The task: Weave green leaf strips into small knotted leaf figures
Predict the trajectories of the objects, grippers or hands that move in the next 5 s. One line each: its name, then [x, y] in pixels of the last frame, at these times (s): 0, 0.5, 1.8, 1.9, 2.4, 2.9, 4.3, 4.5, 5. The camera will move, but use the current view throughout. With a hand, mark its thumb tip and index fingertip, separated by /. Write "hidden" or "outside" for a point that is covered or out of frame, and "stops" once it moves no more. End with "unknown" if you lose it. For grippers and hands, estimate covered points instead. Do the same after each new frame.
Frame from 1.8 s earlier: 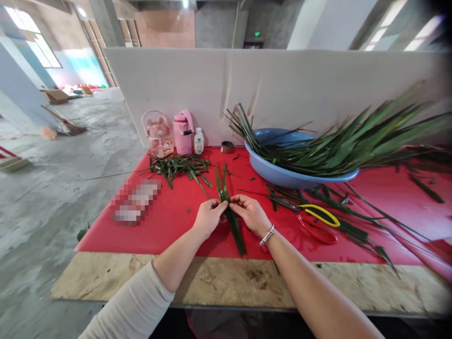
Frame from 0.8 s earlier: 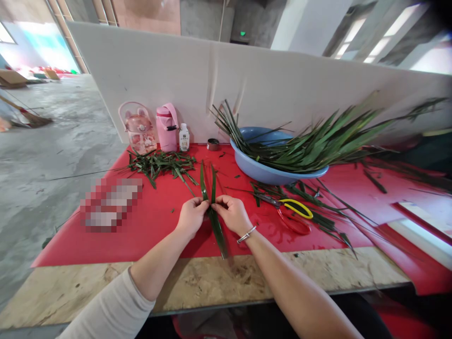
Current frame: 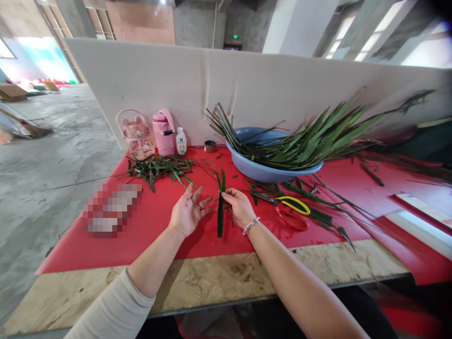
green leaf strip with thin midrib: [221, 199] [217, 202] [212, 204] [212, 205] [214, 205] [211, 201] [201, 196] [201, 196] [202, 189]
left hand: [192, 188]/[195, 181] [221, 199]/[217, 200] [214, 200]/[212, 202] [213, 200]/[211, 202] [216, 202]/[211, 203] [216, 205]/[211, 203] [201, 194]/[204, 195] [202, 194]/[204, 196] [206, 194]/[207, 188]
right hand: [221, 193]/[224, 196] [216, 197]/[218, 199] [212, 205]/[213, 206] [212, 204]/[213, 205] [214, 200]/[214, 200] [227, 192]/[241, 170] [209, 201]/[209, 210] [202, 204]/[203, 211] [203, 199]/[207, 207]

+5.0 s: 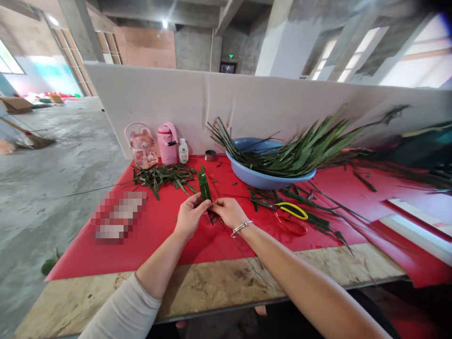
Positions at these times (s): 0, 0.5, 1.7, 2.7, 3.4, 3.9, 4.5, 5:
green leaf strip with thin midrib: [206, 196] [201, 200] [210, 205] [211, 203] [205, 204] [212, 203] [218, 196] [209, 195]
left hand: [211, 200]/[211, 195] [204, 196]/[200, 192] [216, 204]/[207, 202] [213, 201]/[212, 203] [210, 201]/[208, 202] [215, 204]/[214, 203] [215, 203]/[215, 199] [209, 197]/[209, 197]
right hand: [207, 205]/[211, 213] [219, 202]/[223, 211] [214, 209]/[217, 208] [213, 210]/[218, 208] [212, 213]/[207, 206] [212, 212]/[214, 204] [232, 189]/[221, 199] [220, 197]/[217, 203]

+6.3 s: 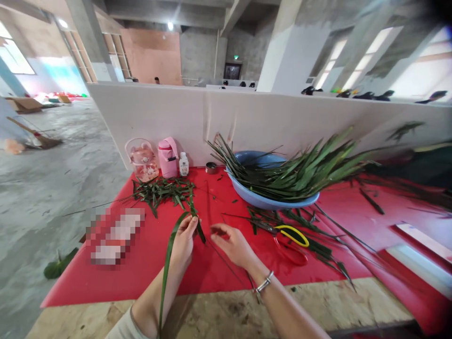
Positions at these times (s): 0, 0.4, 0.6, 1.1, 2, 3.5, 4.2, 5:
green leaf strip with thin midrib: [193, 217] [207, 218] [207, 223] [216, 222] [208, 224] [202, 226] [205, 229] [206, 233]
left hand: [199, 219]/[197, 218] [203, 220]/[208, 219] [207, 223]/[213, 224] [217, 228]/[218, 231] [210, 224]/[209, 223] [206, 227]/[207, 229] [206, 230]/[209, 228] [210, 232]/[212, 237]
right hand: [210, 238]/[207, 230] [205, 226]/[204, 232] [208, 231]/[208, 234] [225, 234]/[223, 231] [211, 240]/[200, 236] [207, 229]/[203, 228] [204, 230]/[206, 221] [208, 226]/[210, 234]

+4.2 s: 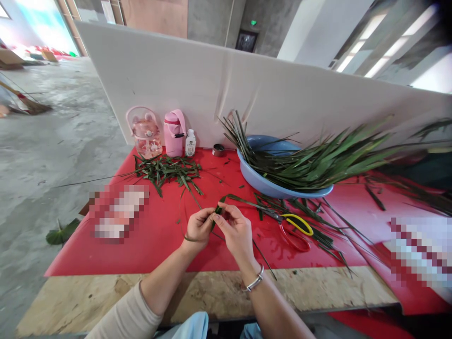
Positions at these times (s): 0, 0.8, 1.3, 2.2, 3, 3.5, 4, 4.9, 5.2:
green leaf strip with thin midrib: [216, 213] [217, 218] [219, 216] [219, 208] [223, 213] [221, 211] [214, 206] [221, 204] [219, 204]
left hand: [218, 215]/[219, 212] [222, 217]/[222, 221] [219, 220]/[217, 223] [218, 212]/[215, 208] [226, 217]/[222, 215] [222, 215]/[220, 219] [216, 208]/[214, 208] [220, 205]/[217, 204] [220, 207]/[216, 200]
right hand: [214, 214]/[217, 205] [220, 210]/[221, 219] [241, 202]/[233, 210] [224, 211]/[219, 207] [226, 207]/[227, 212] [225, 208]/[226, 207] [224, 212]/[217, 205] [227, 208]/[222, 199] [224, 206]/[219, 204]

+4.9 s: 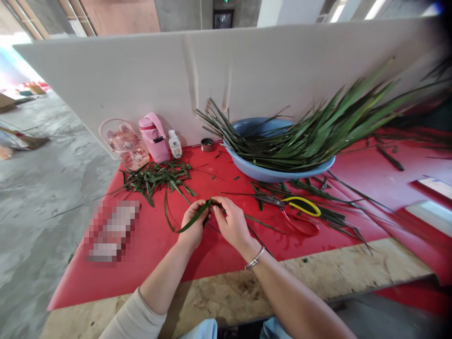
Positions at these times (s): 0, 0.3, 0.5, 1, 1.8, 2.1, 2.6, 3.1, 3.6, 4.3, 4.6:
right hand: [216, 207]/[210, 199] [213, 205]/[208, 204] [212, 205]/[213, 203] [212, 210]/[203, 209] [210, 210]/[206, 211] [210, 210]/[208, 208] [209, 209]/[204, 211] [208, 209]/[209, 205] [209, 210]/[209, 208] [208, 211]/[208, 208] [210, 212]/[206, 211]

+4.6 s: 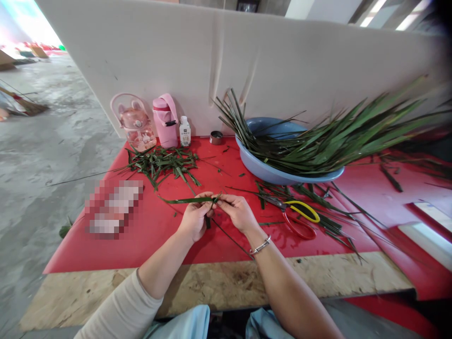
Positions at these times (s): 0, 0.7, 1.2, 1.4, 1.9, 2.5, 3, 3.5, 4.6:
green leaf strip with thin midrib: [213, 200] [215, 198] [211, 199] [211, 198] [212, 197] [211, 197] [214, 200] [214, 197] [233, 191]
left hand: [216, 201]/[213, 194] [215, 201]/[214, 201] [211, 200]/[210, 201] [212, 199]/[211, 201] [213, 198]/[212, 203] [211, 199]/[209, 198] [216, 201]/[215, 199] [215, 199]/[211, 189] [215, 206]/[218, 211]
right hand: [216, 202]/[212, 201] [217, 200]/[217, 201] [215, 202]/[209, 202] [215, 201]/[211, 196] [215, 200]/[215, 200] [214, 202]/[214, 197] [217, 200]/[215, 204] [219, 198]/[214, 200] [238, 198]/[232, 202]

